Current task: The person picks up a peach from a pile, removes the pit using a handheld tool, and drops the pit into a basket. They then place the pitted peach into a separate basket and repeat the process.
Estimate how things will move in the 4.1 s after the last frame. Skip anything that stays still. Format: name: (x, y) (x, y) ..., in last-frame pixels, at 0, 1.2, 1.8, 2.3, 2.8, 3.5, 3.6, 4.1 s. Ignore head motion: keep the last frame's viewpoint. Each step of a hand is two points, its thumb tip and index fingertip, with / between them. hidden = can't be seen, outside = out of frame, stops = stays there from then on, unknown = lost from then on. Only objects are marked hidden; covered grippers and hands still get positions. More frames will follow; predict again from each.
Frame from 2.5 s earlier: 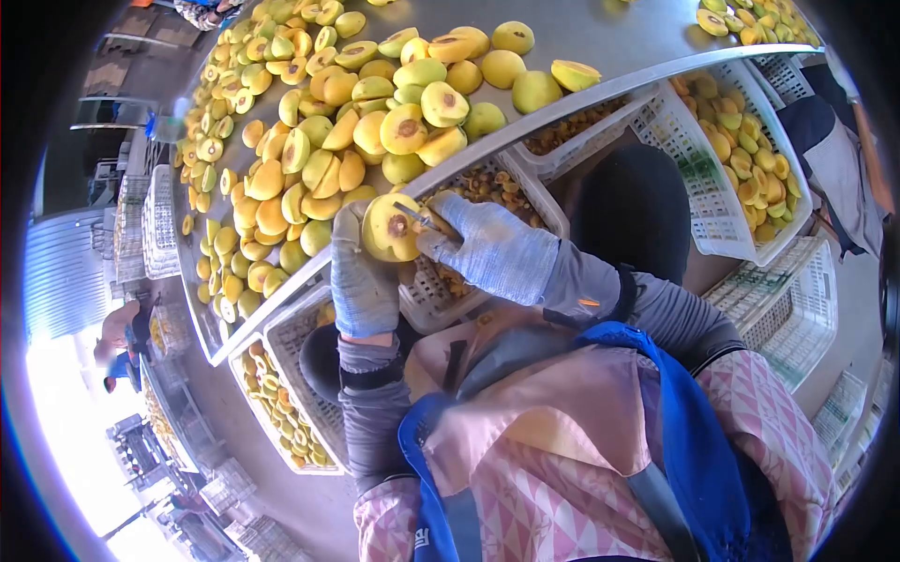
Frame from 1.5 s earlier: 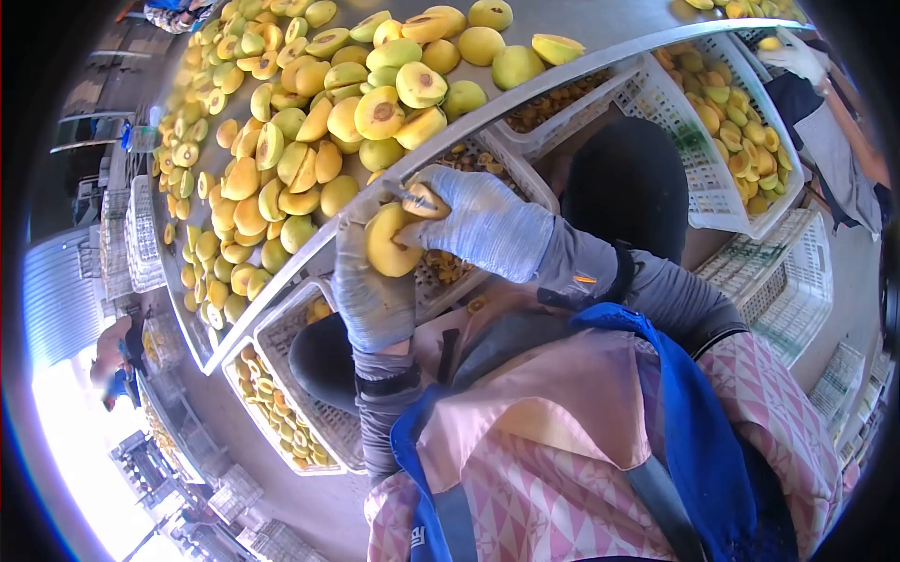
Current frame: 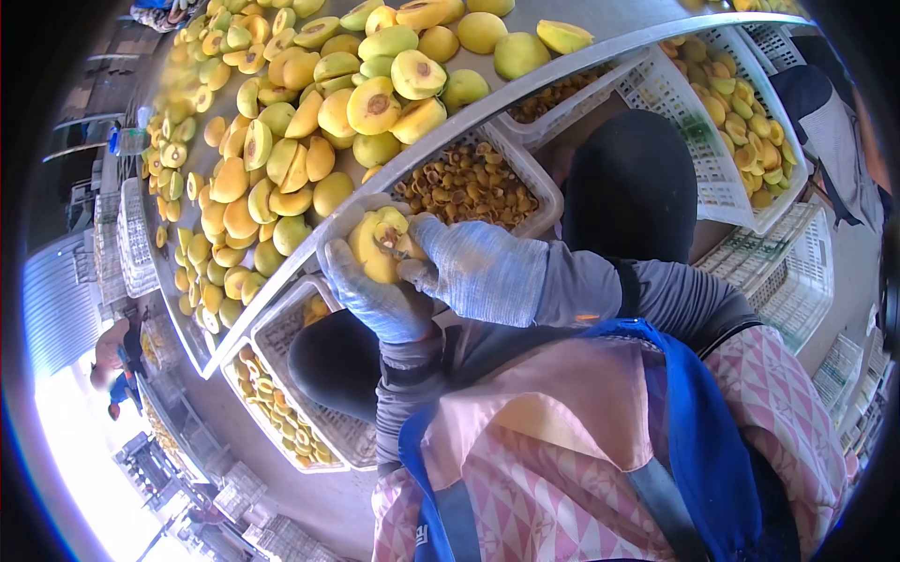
pitting knife: (404, 244) (418, 247) (416, 262) (438, 250) (442, 153) (403, 220) (404, 221) (403, 229)
yellow peach half: (378, 244) (382, 241) (403, 242) (253, 381) hidden hidden hidden hidden
yellow peach half: (374, 105) (374, 105) (374, 105) (374, 105) (372, 117) (380, 216) stops
left hand: (333, 249)/(357, 213) (374, 227)/(371, 211) (396, 238)/(378, 222) (253, 354)/(241, 351) (376, 115)/(351, 107) (340, 201)/(364, 184) (336, 200)/(366, 183) (346, 193)/(372, 174)
right hand: (406, 284)/(416, 247) (422, 271)/(432, 250) (416, 271)/(426, 266) (458, 258)/(457, 239) (441, 185)/(453, 168) (411, 250)/(428, 220) (410, 252)/(427, 222) (408, 254)/(413, 226)

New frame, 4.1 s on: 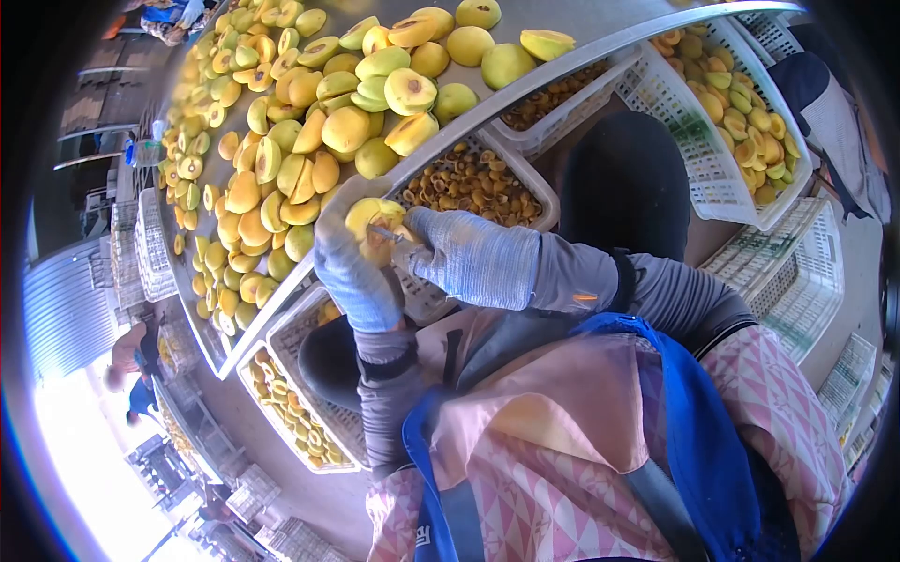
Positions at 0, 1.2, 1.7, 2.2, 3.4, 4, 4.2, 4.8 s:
pitting knife: (395, 235) (428, 247) (416, 220) (390, 205) (406, 225) (405, 238) (404, 237) (409, 218)
yellow peach half: (374, 225) (254, 364) hidden hidden hidden hidden hidden hidden
yellow-green peach half: (267, 159) (267, 159) (263, 162) (373, 224) (381, 231) (387, 225) (388, 223) (379, 239)
left hand: (339, 205)/(365, 186) (266, 358)/(262, 354) (265, 166)/(250, 135) (348, 210)/(362, 188) (320, 222)/(373, 197) (354, 215)/(377, 196) (365, 215)/(371, 197) (326, 227)/(362, 210)
right hand: (398, 258)/(405, 232) (451, 258)/(450, 235) (431, 245)/(437, 219) (396, 227)/(399, 206) (421, 253)/(423, 221) (415, 259)/(413, 225) (403, 251)/(408, 250) (426, 239)/(427, 252)

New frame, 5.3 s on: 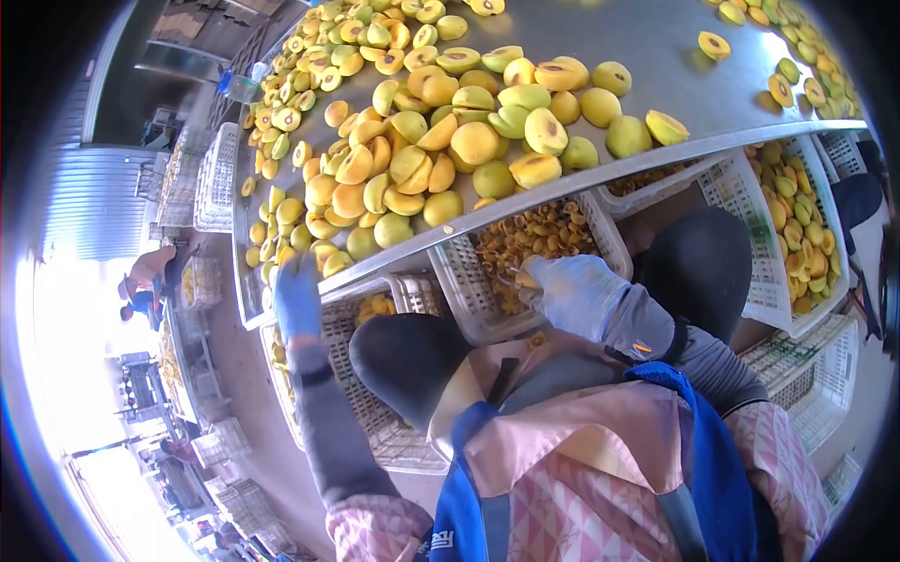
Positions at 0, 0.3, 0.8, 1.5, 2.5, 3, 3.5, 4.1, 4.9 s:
pitting knife: (522, 277) (527, 269) (502, 233) (509, 239) (521, 252) (530, 291) (517, 279) (524, 250) (518, 245)
yellow-green peach half: (375, 192) (377, 189) (445, 223) (482, 238) (524, 229) (511, 242) hidden hidden hidden
yellow peach half: (354, 164) (354, 164) (354, 164) (354, 164) (354, 164) (354, 164) (354, 164) (374, 150) (491, 233)
left hand: (315, 261)/(304, 255) (388, 205)/(367, 190) (431, 226)/(430, 197) (438, 240)/(465, 206) (494, 196)/(509, 203) (462, 215)/(482, 206) (327, 311)/(321, 302) (402, 159)/(385, 154) (472, 204)/(493, 197)
right hand: (531, 297)/(536, 276) (535, 291)/(539, 267) (505, 259)/(508, 230) (511, 257)/(511, 245) (521, 267)/(528, 265) (525, 271)/(522, 294) (527, 292)/(533, 277) (523, 267)/(530, 249) (524, 269)/(529, 246)

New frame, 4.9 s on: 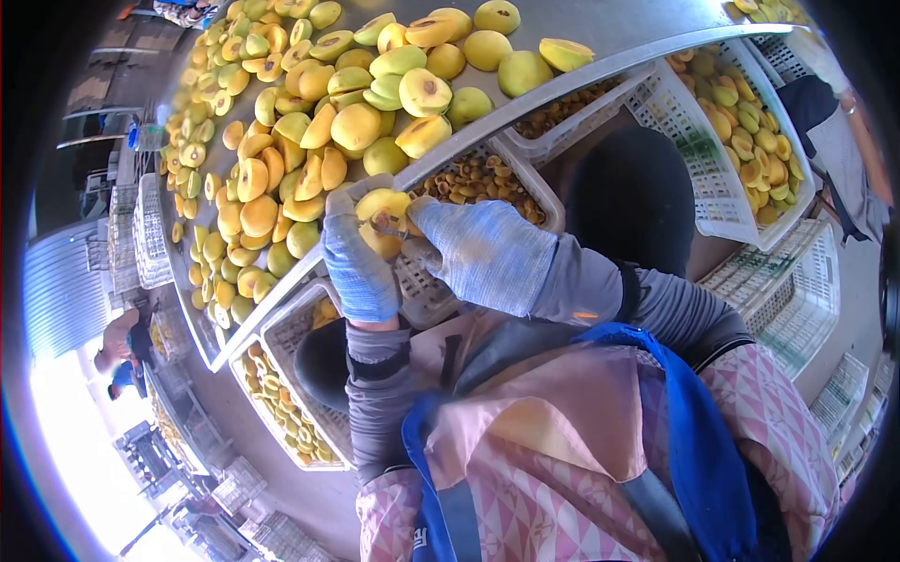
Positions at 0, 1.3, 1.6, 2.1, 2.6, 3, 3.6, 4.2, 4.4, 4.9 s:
pitting knife: (402, 228) (438, 241) (437, 235) (403, 225) (403, 218) (408, 220) (412, 231) (439, 259) (431, 254) (380, 221)
yellow-orange peach half: (309, 177) (309, 177) (308, 172) (332, 202) (368, 226) (385, 209) (408, 205) hidden hidden hidden
yellow peach half: hidden hidden hidden hidden (302, 202) (302, 202) (302, 202) (302, 202) (302, 202) (349, 223)
brown peach pit: (384, 222) (428, 234) (422, 228) (387, 213) hidden hidden hidden hidden hidden hidden
left hand: (344, 197)/(371, 181) (261, 301)/(249, 292) (318, 180)/(294, 188) (347, 204)/(323, 176) (335, 215)/(352, 191) (344, 215)/(359, 188) (363, 191)/(388, 181) (266, 327)/(259, 324) (282, 227)/(261, 216) (343, 221)/(341, 201)
right hand: (414, 252)/(416, 225) (457, 258)/(462, 240) (452, 249)/(454, 228) (422, 246)/(424, 224) (416, 242)/(424, 216) (415, 240)/(426, 216) (416, 243)/(426, 250) (455, 269)/(464, 252) (449, 267)/(456, 248) (390, 244)/(398, 218)

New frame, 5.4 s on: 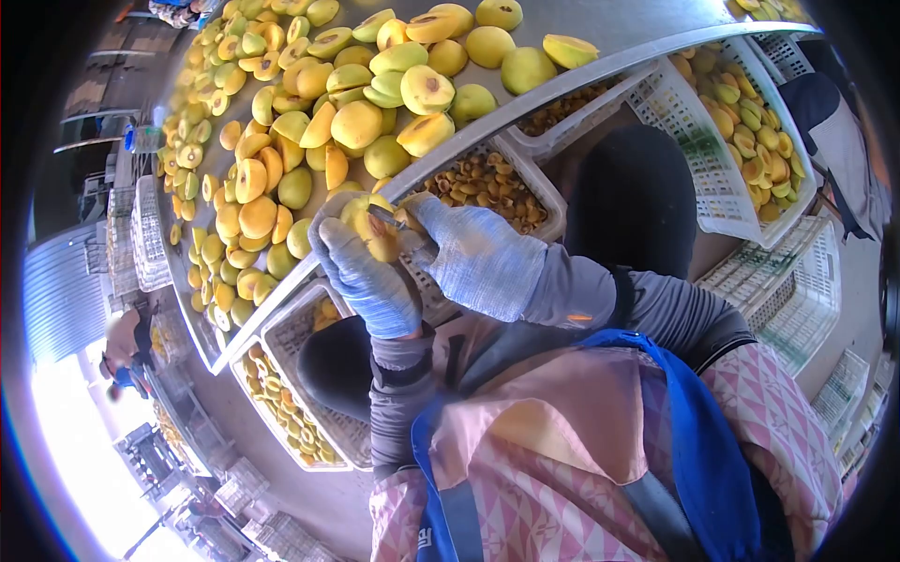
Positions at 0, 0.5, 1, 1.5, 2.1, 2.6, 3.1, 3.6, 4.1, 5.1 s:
pitting knife: (397, 219) (402, 230) (410, 237) (413, 239) (413, 243) (437, 261) (418, 290) (435, 283) (436, 248) (397, 213)
yellow peach half: (370, 226) (383, 226) (390, 230) (395, 226) (396, 225) (405, 226) (389, 258) (390, 267) hidden hidden
orange peach half: (336, 166) (336, 166) (336, 166) (336, 166) (336, 166) (336, 166) (336, 166) (336, 166) (336, 166) (371, 219)
left hand: (324, 226)/(349, 199) (362, 212)/(372, 200) (357, 204)/(374, 197) (349, 201)/(386, 194) (371, 225)/(372, 202) (379, 226)/(386, 204) (364, 254)/(370, 234) (359, 252)/(382, 233) (273, 364)/(263, 354) (316, 211)/(353, 190)
right hand: (407, 245)/(412, 218) (421, 262)/(428, 233) (424, 267)/(421, 238) (416, 264)/(423, 243) (415, 254)/(414, 248) (420, 241)/(429, 277) (404, 276)/(408, 303) (417, 268)/(435, 304) (454, 260)/(453, 240) (409, 230)/(408, 207)

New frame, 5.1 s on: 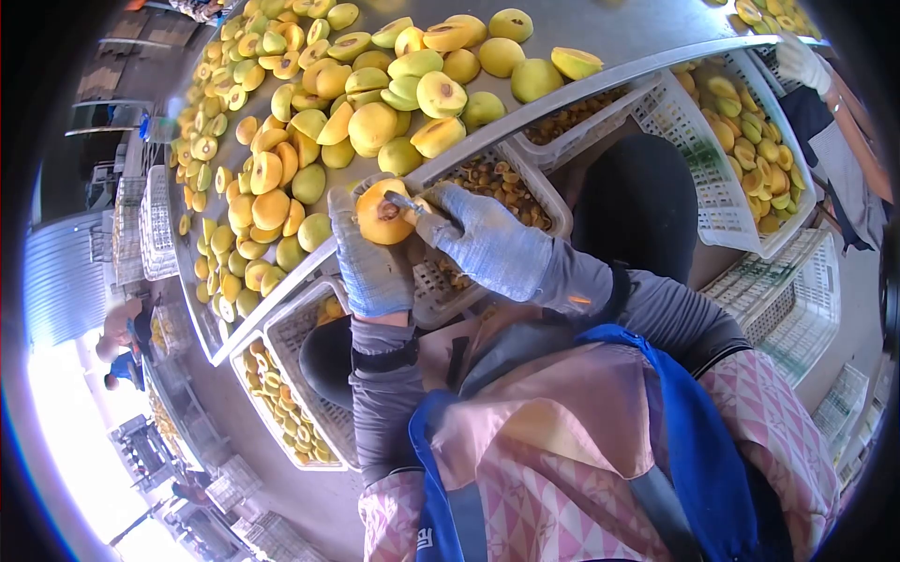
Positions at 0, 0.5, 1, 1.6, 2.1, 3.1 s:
pitting knife: (409, 205) (412, 210) (415, 228) (442, 242) (441, 236) (409, 211)
orange peach half: (384, 211) (387, 215) (399, 216) (332, 298) hidden hidden
orange peach half: (336, 124) (336, 124) (336, 124) (336, 124) (336, 124) (385, 222)
brown peach pit: (387, 209) (388, 213) (400, 222) (431, 219) hidden hidden
left hand: (332, 201)/(368, 184) (375, 205)/(362, 190) (366, 203)/(381, 190) (300, 291)/(316, 271) (310, 150)/(308, 143) (313, 218)/(361, 189)
right hand: (421, 221)/(420, 202) (422, 230)/(421, 203) (429, 244)/(436, 223) (450, 250)/(440, 240) (452, 260)/(449, 234) (419, 237)/(423, 219)

